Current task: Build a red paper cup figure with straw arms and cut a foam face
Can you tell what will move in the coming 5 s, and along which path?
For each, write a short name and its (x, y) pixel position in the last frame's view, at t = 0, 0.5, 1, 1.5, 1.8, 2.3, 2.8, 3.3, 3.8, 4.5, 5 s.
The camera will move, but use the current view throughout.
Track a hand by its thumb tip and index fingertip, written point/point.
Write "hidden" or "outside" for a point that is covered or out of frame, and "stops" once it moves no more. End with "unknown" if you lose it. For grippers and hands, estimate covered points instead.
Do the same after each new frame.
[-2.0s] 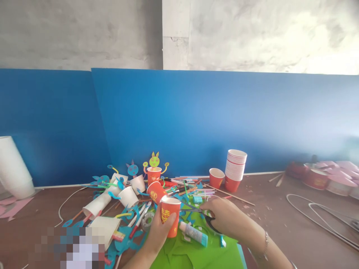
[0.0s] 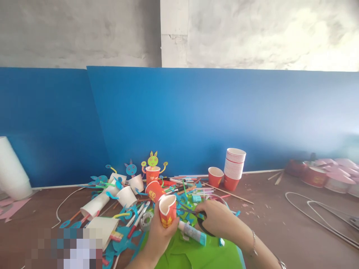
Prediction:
red paper cup with gold print: (168, 211) (171, 211) (172, 210) (166, 207) (166, 208) (166, 207) (168, 205) (167, 207) (165, 204) stops
black-handled scissors: (197, 217) (198, 215) (195, 218) (192, 221) (193, 219) (192, 222) (192, 224) (196, 216) (193, 223) (193, 213) (194, 216)
left hand: (177, 216)/(168, 199) (171, 214)/(167, 200) (167, 210)/(169, 213) (167, 211)/(167, 222) (167, 212)/(168, 221) (165, 211)/(167, 219) (167, 210)/(169, 220) (168, 213)/(170, 221) (165, 211)/(167, 218) (167, 211)/(169, 218) (168, 209)/(169, 217)
right hand: (202, 223)/(196, 220) (207, 221)/(201, 220) (205, 224)/(197, 220) (205, 228)/(199, 227) (202, 225)/(197, 225) (193, 226)/(197, 230) (203, 233)/(201, 237) (205, 224)/(197, 219) (196, 229)/(193, 231) (203, 220)/(194, 214) (205, 224)/(194, 214)

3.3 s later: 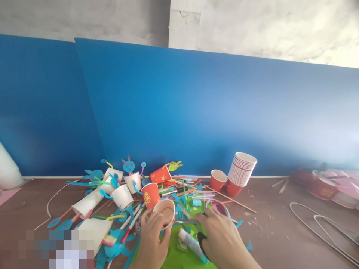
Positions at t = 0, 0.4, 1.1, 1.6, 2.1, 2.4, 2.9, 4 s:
black-handled scissors: (196, 226) (192, 234) (192, 222) (193, 224) (194, 210) (188, 224) stops
left hand: (166, 220)/(168, 229) (163, 217)/(164, 225) (165, 218)/(166, 225) (166, 216)/(167, 224) (166, 218)/(171, 220) (163, 217)/(166, 220) (163, 218)/(166, 220) (166, 223)/(171, 226)
right hand: (205, 236)/(197, 229) (196, 242)/(191, 242) (203, 231)/(193, 221) (205, 235)/(194, 222) (206, 220)/(186, 203) (210, 214)/(202, 201) (196, 224)/(188, 213) (194, 207)/(188, 206)

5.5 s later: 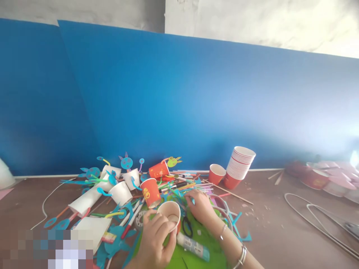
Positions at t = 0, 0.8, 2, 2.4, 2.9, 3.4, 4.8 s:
red paper cup with gold print: (169, 217) (170, 216) (169, 214) (174, 221) (169, 211) (177, 220) (174, 225)
wooden stick: hidden hidden (202, 193) (188, 221) (223, 222) (197, 202) (189, 204)
left hand: (170, 226)/(176, 233) (170, 223)/(175, 229) (162, 211)/(165, 206) (165, 215)/(169, 208) (164, 218)/(171, 214) (177, 230)/(172, 207) (181, 233)/(173, 202)
right hand: (190, 196)/(186, 200) (196, 184)/(196, 178) (228, 170)/(217, 171) (195, 197)/(195, 207) (244, 218)/(232, 218) (216, 173)/(213, 187) (200, 179)/(201, 190)

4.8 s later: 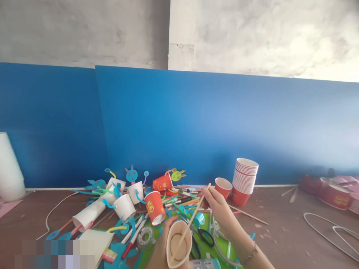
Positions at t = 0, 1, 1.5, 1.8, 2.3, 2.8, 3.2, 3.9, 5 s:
red paper cup with gold print: (179, 244) (175, 239) (173, 239) (173, 240) (172, 239) (175, 242) (179, 247) (184, 248) (171, 213)
wooden stick: (194, 214) (193, 210) (193, 208) (193, 208) (190, 210) (189, 215) (189, 220) (189, 220) (219, 222)
left hand: (187, 253)/(178, 217) (182, 240)/(167, 209) (181, 236)/(170, 207) (181, 238)/(170, 207) (181, 239)/(172, 210) (185, 245)/(177, 219) (189, 260)/(182, 226) (192, 268)/(185, 232) (165, 217)/(167, 226)
right hand: (203, 186)/(205, 200) (192, 195)/(196, 206) (192, 197)/(194, 207) stops

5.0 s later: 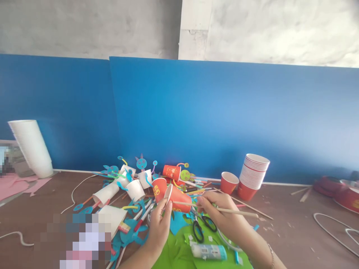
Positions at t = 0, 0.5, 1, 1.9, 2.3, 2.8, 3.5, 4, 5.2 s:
red paper cup with gold print: (178, 200) (179, 200) (183, 210) (182, 205) (172, 212) (171, 207) (182, 210) (183, 211) (171, 206)
wooden stick: (223, 210) (215, 208) (215, 205) (218, 235) (218, 216) (223, 209) (225, 196) (208, 214) (212, 199)
left hand: (173, 201)/(174, 210) (174, 202)/(173, 210) (176, 203)/(179, 209) (180, 212)/(174, 197) (182, 212)/(172, 197) (182, 212)/(170, 197) (179, 218)/(175, 197) (179, 218)/(176, 198) (176, 206)/(166, 195)
right hand: (198, 196)/(200, 214) (199, 195)/(202, 212) (200, 196)/(203, 211) (191, 209)/(198, 226) (193, 203)/(192, 215) (205, 209)/(200, 212) (214, 187)/(213, 202) (198, 206)/(198, 219) (219, 203)/(219, 212)

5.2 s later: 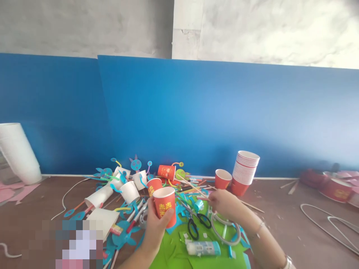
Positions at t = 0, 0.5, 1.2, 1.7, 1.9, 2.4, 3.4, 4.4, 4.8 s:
red paper cup with gold print: (165, 206) (168, 210) (168, 211) (170, 213) (165, 207) (164, 205) (164, 202) (162, 202) (171, 208)
wooden stick: (206, 197) (211, 194) (220, 189) (193, 224) (205, 220) (193, 238) (189, 230) (194, 225) (199, 218)
left hand: (170, 206)/(161, 195) (166, 202)/(166, 196) (167, 201)/(167, 196) (173, 206)/(170, 195) (168, 203)/(163, 193) (170, 209)/(159, 192) (172, 208)/(161, 193) (171, 207)/(158, 193) (176, 219)/(166, 196)
right hand: (213, 200)/(213, 209) (205, 205)/(201, 202) (190, 194)/(187, 197) (177, 210)/(169, 211) (181, 213)/(177, 206) (184, 232)/(177, 234) (174, 219)/(177, 213) (178, 214)/(178, 209) (193, 221)/(189, 218)

